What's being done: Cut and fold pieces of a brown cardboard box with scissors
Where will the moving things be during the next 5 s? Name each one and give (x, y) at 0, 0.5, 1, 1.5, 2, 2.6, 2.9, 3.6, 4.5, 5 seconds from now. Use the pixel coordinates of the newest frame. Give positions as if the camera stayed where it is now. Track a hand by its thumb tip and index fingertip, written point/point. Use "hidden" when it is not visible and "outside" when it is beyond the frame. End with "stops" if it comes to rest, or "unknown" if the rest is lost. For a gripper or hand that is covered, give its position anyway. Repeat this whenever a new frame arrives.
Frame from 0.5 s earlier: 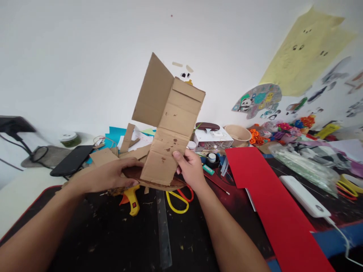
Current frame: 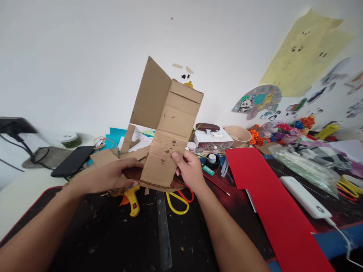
stained cardboard strip with flap: (172, 133) (171, 134) (171, 134) (170, 134) (170, 134) (171, 134) (171, 134) (170, 134) (197, 135) (190, 136)
dark brown curved cardboard piece: (153, 183) (153, 183) (153, 184) (153, 183) (153, 183) (153, 183) (153, 184) (154, 183) (141, 145) (145, 142)
left hand: (137, 183)/(149, 171) (137, 182)/(149, 168) (137, 182)/(149, 168) (138, 182)/(149, 168) (138, 182)/(150, 168) (138, 182)/(149, 168) (138, 182)/(150, 168) (137, 182)/(149, 167) (131, 149)/(128, 141) (137, 150)/(136, 144)
right hand: (172, 152)/(172, 161) (172, 153)/(171, 160) (172, 153)/(172, 161) (171, 153)/(171, 161) (172, 153)/(172, 162) (171, 152)/(171, 160) (172, 152)/(172, 161) (172, 152)/(172, 162) (202, 139)/(196, 149) (191, 142)/(187, 153)

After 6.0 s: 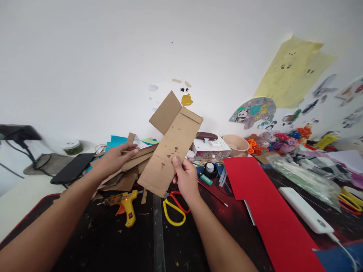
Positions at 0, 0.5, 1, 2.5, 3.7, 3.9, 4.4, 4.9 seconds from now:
stained cardboard strip with flap: (172, 149) (173, 152) (170, 158) (173, 163) (173, 161) (172, 161) (173, 161) (170, 161)
left hand: (138, 151)/(138, 147) (150, 174)/(147, 174) (135, 155)/(139, 158) (143, 162)/(149, 160) (141, 162)/(148, 159) (143, 165)/(144, 167) (144, 169)/(149, 165) (146, 168)/(145, 166)
right hand: (174, 157)/(173, 168) (177, 156)/(175, 165) (167, 161)/(165, 170) (166, 165)/(161, 170) (172, 160)/(168, 167) (174, 158)/(170, 164) (173, 162)/(167, 167) (171, 162)/(168, 168)

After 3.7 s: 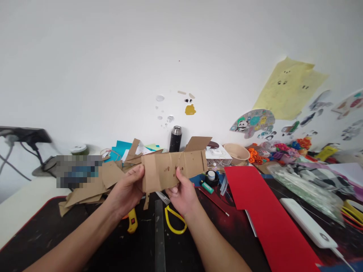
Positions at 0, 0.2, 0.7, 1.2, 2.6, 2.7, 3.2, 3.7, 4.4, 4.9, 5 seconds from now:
left hand: (148, 168)/(153, 164) (150, 170)/(150, 172) (150, 174)/(155, 170) (152, 174)/(150, 171) (150, 172)/(145, 166) (150, 172)/(146, 166) (151, 173)/(150, 160) (151, 172)/(149, 160) (162, 181)/(166, 173) (152, 172)/(156, 170) (150, 169)/(156, 169)
right hand: (176, 166)/(172, 173) (178, 165)/(174, 170) (177, 168)/(171, 173) (175, 168)/(172, 174) (176, 166)/(172, 173) (175, 166)/(171, 173) (175, 166)/(170, 174) (177, 164)/(172, 172) (186, 163)/(179, 161) (182, 163)/(175, 165) (182, 163)/(175, 165)

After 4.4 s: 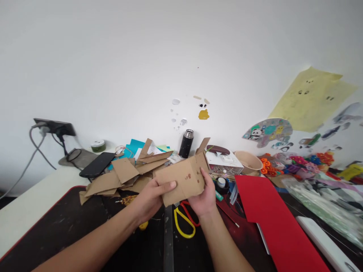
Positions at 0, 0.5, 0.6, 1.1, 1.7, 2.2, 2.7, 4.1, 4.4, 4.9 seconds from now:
stained cardboard strip with flap: (194, 174) (190, 171) (190, 171) (188, 173) (165, 148) (158, 147) (172, 154) (174, 183) stops
left hand: (177, 182)/(180, 174) (167, 172)/(170, 171) (166, 169)/(170, 170) (162, 177)/(160, 176) (148, 153)/(152, 139) (138, 147)/(140, 136) (154, 156)/(156, 147) (170, 174)/(161, 183) (170, 175)/(172, 169) (167, 170)/(169, 168)
right hand: (198, 167)/(192, 164) (195, 167)/(188, 168) (195, 166)/(188, 168) (190, 167)/(185, 171) (185, 172)/(171, 183) (182, 179)/(183, 170) (181, 177)/(187, 162) (183, 175)/(178, 182) stops

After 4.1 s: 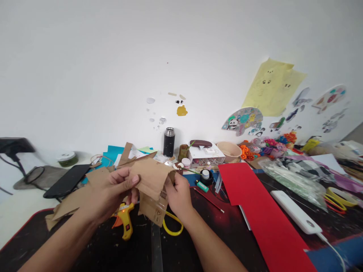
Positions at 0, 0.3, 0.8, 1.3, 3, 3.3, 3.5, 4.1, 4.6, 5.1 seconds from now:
stained cardboard strip with flap: (153, 185) (154, 185) (153, 186) (152, 185) (156, 177) (157, 178) (158, 180) (164, 180) (155, 184) (127, 149)
left hand: (144, 178)/(137, 188) (146, 179)/(151, 171) (142, 173)/(146, 171) (141, 172)/(143, 172) (143, 168)/(145, 171) unknown
right hand: (164, 174)/(160, 183) (164, 175)/(160, 180) (162, 174)/(160, 182) (162, 175)/(157, 179) (164, 172)/(160, 178) (165, 173)/(160, 174) (166, 172)/(160, 172) (164, 181)/(164, 179) (168, 182)/(163, 178) (168, 170)/(156, 173)

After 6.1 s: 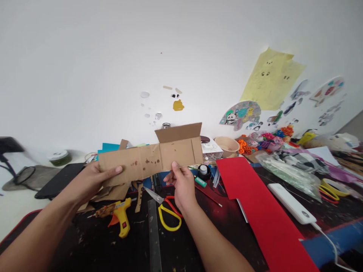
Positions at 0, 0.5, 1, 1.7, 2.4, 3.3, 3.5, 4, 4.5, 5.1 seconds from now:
stained cardboard strip with flap: (154, 159) (149, 158) (135, 151) (136, 150) (141, 153) (132, 143) (133, 144) (142, 152) (145, 156) (145, 157)
scissors with yellow and red handles: (165, 206) (165, 206) (165, 206) (164, 208) (166, 215) (139, 195) (150, 198) (157, 193) stops
left hand: (126, 167)/(125, 166) (121, 162)/(118, 159) (108, 159)/(109, 153) (105, 160)/(108, 151) (110, 161)/(112, 153) (107, 157)/(105, 150) (111, 159)/(106, 150) (115, 161)/(115, 152) (118, 163)/(116, 155) (118, 164)/(116, 157)
right hand: (173, 161)/(172, 171) (168, 164)/(165, 172) (158, 197)/(155, 195) (172, 219)/(167, 211) (165, 224)/(166, 210) (146, 194)/(132, 192) (140, 204)/(139, 197) (145, 196)/(146, 189) (148, 193)/(148, 186) (147, 193)/(148, 187)

